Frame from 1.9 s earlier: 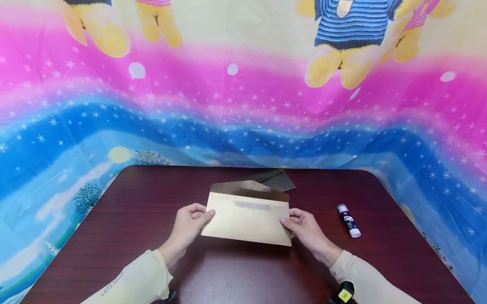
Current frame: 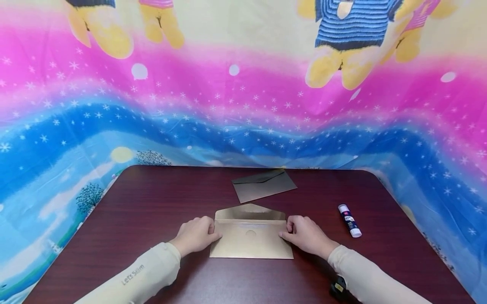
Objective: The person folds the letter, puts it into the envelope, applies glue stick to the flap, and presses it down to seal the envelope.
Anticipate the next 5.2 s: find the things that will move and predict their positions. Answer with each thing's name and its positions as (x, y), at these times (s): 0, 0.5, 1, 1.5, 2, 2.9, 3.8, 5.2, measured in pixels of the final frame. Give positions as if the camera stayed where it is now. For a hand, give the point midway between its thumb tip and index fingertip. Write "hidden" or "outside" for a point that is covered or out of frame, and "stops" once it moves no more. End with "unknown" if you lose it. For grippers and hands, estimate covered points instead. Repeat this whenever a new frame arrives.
blue and white glue stick: (350, 221) (350, 221) (350, 221) (349, 219) (324, 214) (273, 242) (261, 246) (259, 243)
translucent glue stick cap: (343, 209) (343, 209) (343, 209) (342, 209) (310, 206) (257, 239) hidden (243, 244)
left hand: (217, 237) (226, 226) (248, 234) (259, 253) (258, 242) (261, 237) (255, 253) (260, 257)
right hand: (288, 234) (303, 220) (341, 214) (351, 223) (322, 215) (270, 244) (256, 259) (257, 252)

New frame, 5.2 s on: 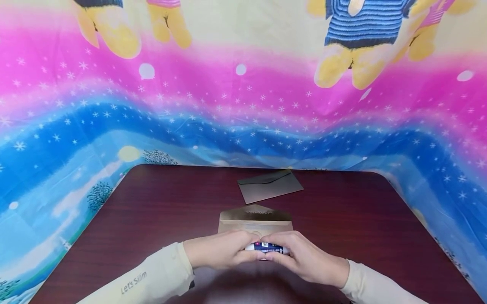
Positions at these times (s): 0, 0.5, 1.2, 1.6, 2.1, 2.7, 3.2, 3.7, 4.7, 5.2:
blue and white glue stick: (266, 247) (269, 244) (281, 231) (279, 232) (280, 236) (278, 237) (282, 230) (287, 213) (260, 217) (260, 219)
translucent glue stick cap: (250, 247) (250, 243) (209, 202) (197, 187) (200, 189) (196, 191) stops
left hand: (266, 260) (266, 253) (215, 198) (204, 186) (204, 190) (200, 195) (210, 183) (249, 209) (262, 215) (262, 214)
right hand: (263, 255) (266, 251) (278, 233) (275, 233) (275, 236) (273, 238) (278, 233) (284, 214) (272, 226) (272, 231)

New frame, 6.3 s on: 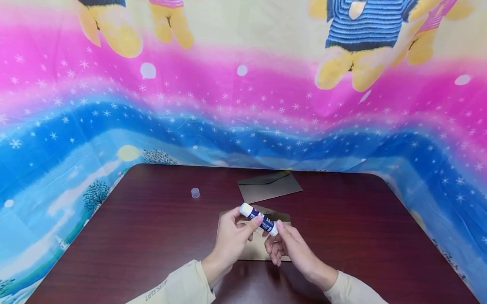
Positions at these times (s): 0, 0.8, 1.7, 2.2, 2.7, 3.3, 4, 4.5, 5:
blue and white glue stick: (260, 220) (274, 216) (271, 214) (266, 214) (259, 216) (252, 221) (255, 221) (267, 221) (279, 221)
left hand: (264, 217) (251, 227) (235, 247) stops
right hand: (273, 233) (279, 218) (276, 213) (271, 213) (260, 216) (252, 220) (256, 221) (268, 222) (280, 223)

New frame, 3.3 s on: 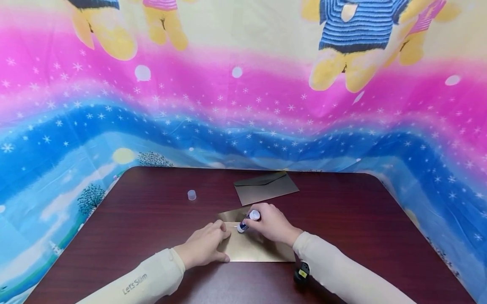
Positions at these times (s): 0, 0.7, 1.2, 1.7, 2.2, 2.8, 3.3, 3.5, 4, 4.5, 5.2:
blue and white glue stick: (248, 222) (252, 221) (263, 222) (275, 222) (259, 216) (246, 222) (263, 221) (269, 222) (277, 220) (283, 209) (275, 212)
left hand: (232, 250) (232, 249) (232, 250) (230, 252) (231, 252) (232, 250) (232, 249) (232, 248) (232, 250) (232, 249) (239, 238)
right hand: (248, 221) (253, 222) (265, 222) (276, 223) (260, 219) (247, 225) (265, 226) (270, 226) (277, 222) (287, 210) (283, 216)

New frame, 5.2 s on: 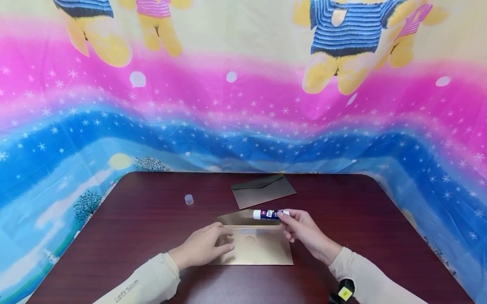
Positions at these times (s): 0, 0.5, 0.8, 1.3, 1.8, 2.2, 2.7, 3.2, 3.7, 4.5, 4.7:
blue and white glue stick: (271, 215) (262, 217) (257, 219) (253, 227) (258, 235) (258, 235) (257, 234) (254, 229) (263, 224) (258, 229) (260, 230)
left hand: (236, 242) (253, 230) (256, 222) (256, 221) (261, 228) (261, 229) (259, 228) (252, 228) (209, 196) (195, 203) (196, 204)
right hand: (280, 218) (269, 222) (263, 226) (256, 241) (260, 255) (260, 257) (260, 258) (262, 243) (272, 229) (268, 233) (270, 234)

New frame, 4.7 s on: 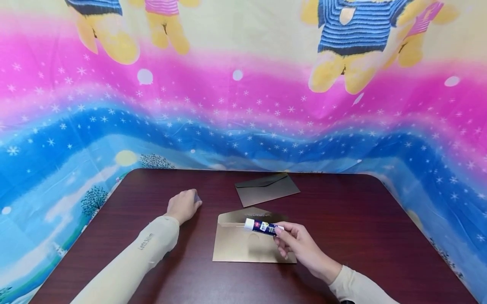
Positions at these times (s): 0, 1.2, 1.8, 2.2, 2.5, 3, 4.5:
blue and white glue stick: (264, 228) (266, 223) (264, 233) (264, 245) (264, 247) (261, 248) (273, 258)
translucent glue stick cap: (197, 198) (239, 221) (243, 227) (246, 240) (246, 243) (243, 243) (261, 244)
left hand: (201, 201) (243, 223) (250, 229) (249, 245) (249, 248) (248, 249) (268, 246)
right hand: (274, 232) (276, 224) (272, 238) (272, 253) (271, 256) (268, 258) (267, 263)

